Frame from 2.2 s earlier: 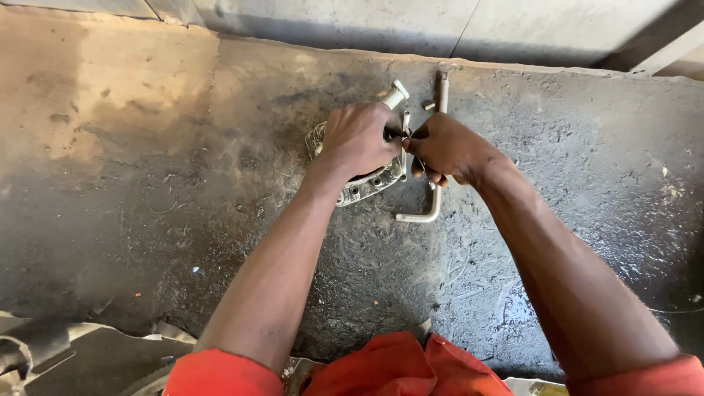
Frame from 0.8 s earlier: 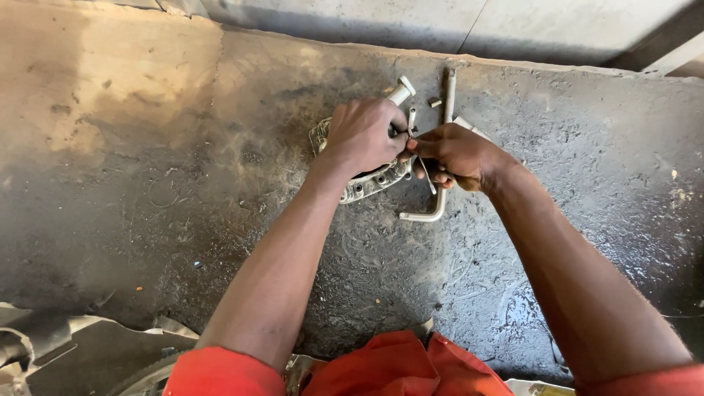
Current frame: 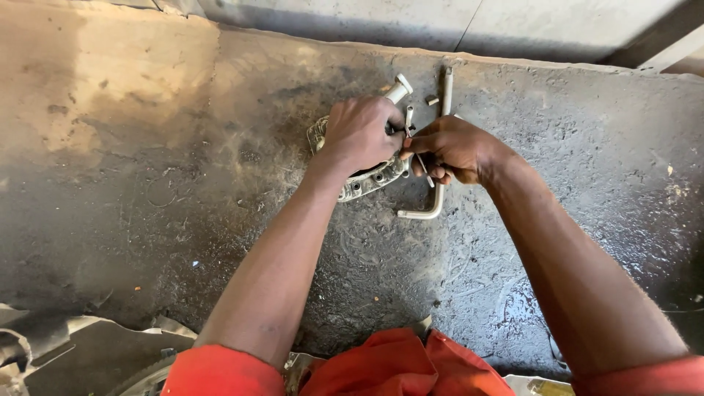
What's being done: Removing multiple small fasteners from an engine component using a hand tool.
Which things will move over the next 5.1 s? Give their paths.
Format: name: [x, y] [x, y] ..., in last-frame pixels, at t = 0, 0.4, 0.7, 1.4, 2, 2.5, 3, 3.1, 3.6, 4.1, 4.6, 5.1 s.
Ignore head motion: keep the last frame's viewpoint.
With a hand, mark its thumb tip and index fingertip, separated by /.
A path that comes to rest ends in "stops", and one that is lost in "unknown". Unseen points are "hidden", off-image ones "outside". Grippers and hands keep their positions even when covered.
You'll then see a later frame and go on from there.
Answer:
small silver open-end wrench: [421, 163] [426, 140] [423, 162] [424, 163] [426, 164] [425, 156] [424, 143] [422, 163] [421, 163] [424, 138] [424, 142] [424, 160]
right hand: [406, 144]/[406, 159] [405, 146]/[407, 155] [404, 145]/[409, 163] [407, 146]/[406, 154] [408, 152]/[412, 162] [408, 146]/[404, 149] [414, 149]/[409, 161] [410, 145]/[407, 162] [406, 143]/[407, 158] [406, 142]/[406, 144] [408, 149]/[420, 163] [405, 142]/[405, 157]

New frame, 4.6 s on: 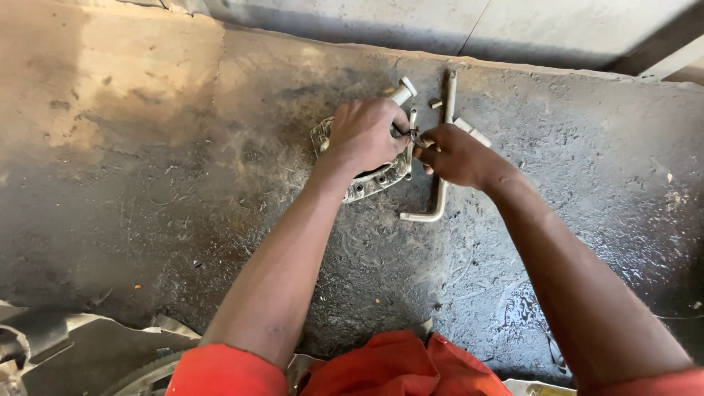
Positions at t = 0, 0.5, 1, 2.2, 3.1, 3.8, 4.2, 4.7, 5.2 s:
small silver open-end wrench: [429, 145] [428, 163] [428, 168] [427, 165] [423, 173] [429, 140] [422, 170] [430, 147] [424, 166]
right hand: [413, 151]/[425, 165] [410, 144]/[409, 159] [412, 152]/[411, 164] [412, 144]/[411, 166] [416, 159]/[417, 156] [415, 143]/[413, 144] [410, 153]/[410, 169] stops

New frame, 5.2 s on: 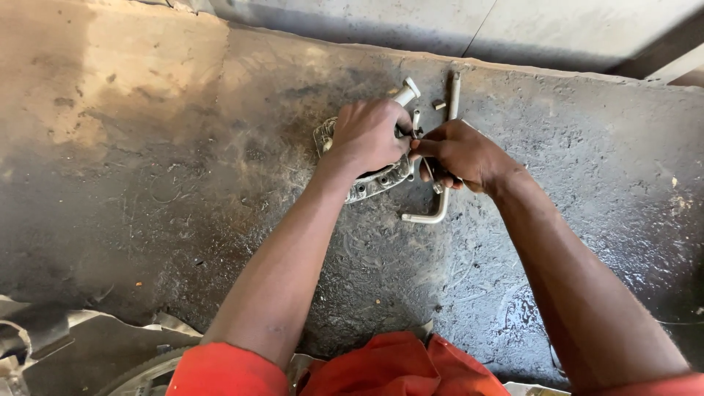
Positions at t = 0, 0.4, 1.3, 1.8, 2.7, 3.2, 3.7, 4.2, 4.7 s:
small silver open-end wrench: [428, 167] [430, 136] [429, 142] [431, 169] [436, 147] [432, 165] [432, 166] [426, 170] [436, 132]
right hand: [412, 146]/[416, 168] [415, 140]/[414, 139] [417, 147]/[417, 147] [413, 150]/[416, 167] [418, 152]/[413, 154] [414, 145]/[416, 159] [418, 146]/[419, 161] [414, 148]/[411, 159] [428, 136]/[422, 132]

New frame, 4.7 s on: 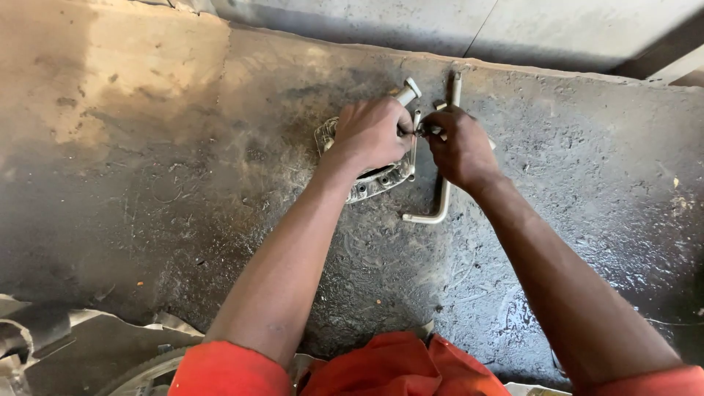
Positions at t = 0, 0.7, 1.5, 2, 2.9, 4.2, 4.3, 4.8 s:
small silver open-end wrench: [437, 131] [430, 130] [442, 87] [451, 96] [460, 112] [452, 102] [454, 105] [448, 139]
left hand: [409, 137]/[415, 138] [413, 138]/[419, 138] [421, 137]/[419, 128] [419, 138]/[420, 132] [423, 131]/[425, 125] [421, 127]/[421, 117] [421, 127]/[422, 119] [421, 128]/[430, 121]
right hand: [428, 135]/[423, 131] [427, 141]/[421, 137] [430, 111]/[420, 102] [438, 105]/[429, 94] [435, 135]/[424, 132] [469, 83]/[477, 54] [470, 68]/[515, 33] [450, 142]/[441, 132]

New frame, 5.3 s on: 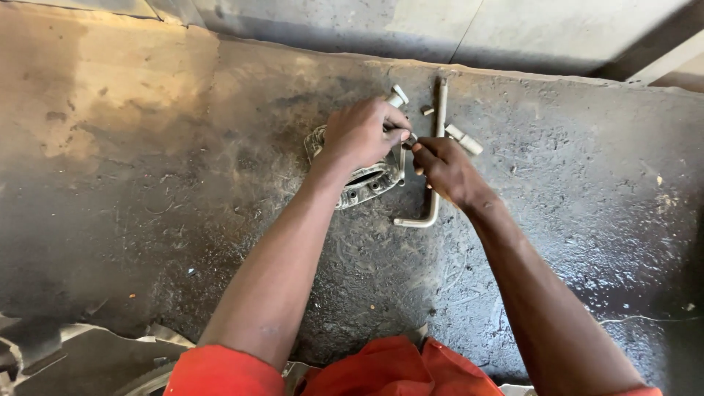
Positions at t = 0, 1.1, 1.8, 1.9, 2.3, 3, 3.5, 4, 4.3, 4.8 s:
small silver open-end wrench: [420, 153] [419, 174] [423, 105] [422, 106] [426, 106] [418, 159] [411, 156] [420, 146] [421, 111] [423, 176]
left hand: [406, 134]/[414, 131] [396, 144]/[409, 137] [396, 147]/[401, 146] [396, 149]/[401, 147] [400, 152]/[395, 142] [398, 147]/[403, 146] stops
right hand: [417, 149]/[410, 167] [410, 155]/[401, 157] [410, 130]/[401, 130] [411, 129]/[402, 128] [421, 145]/[399, 134] [414, 153]/[414, 168] [409, 143]/[400, 165] [403, 154]/[406, 155] [420, 125]/[412, 118] [408, 163]/[406, 169]

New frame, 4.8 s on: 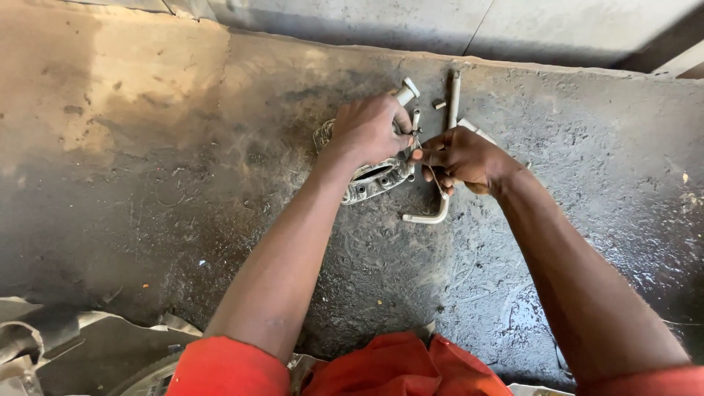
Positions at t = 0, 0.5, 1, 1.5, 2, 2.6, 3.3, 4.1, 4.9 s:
small silver open-end wrench: [432, 172] [433, 137] [428, 127] [431, 169] [422, 129] [442, 104] [433, 138] [432, 135] [431, 154]
left hand: [409, 145]/[412, 140] [407, 144]/[412, 140] [408, 143]/[413, 140] [406, 143]/[411, 141] [405, 142]/[412, 142] [409, 142]/[413, 141] [409, 147]/[411, 137] [395, 156]/[406, 140] [403, 151]/[407, 143]
right hand: [418, 159]/[415, 165] [420, 146]/[412, 145] [431, 135]/[422, 128] [417, 153]/[421, 179] [416, 137]/[411, 134] [431, 123]/[419, 112] [410, 125]/[416, 146] [416, 132]/[418, 135] [411, 122]/[419, 143]

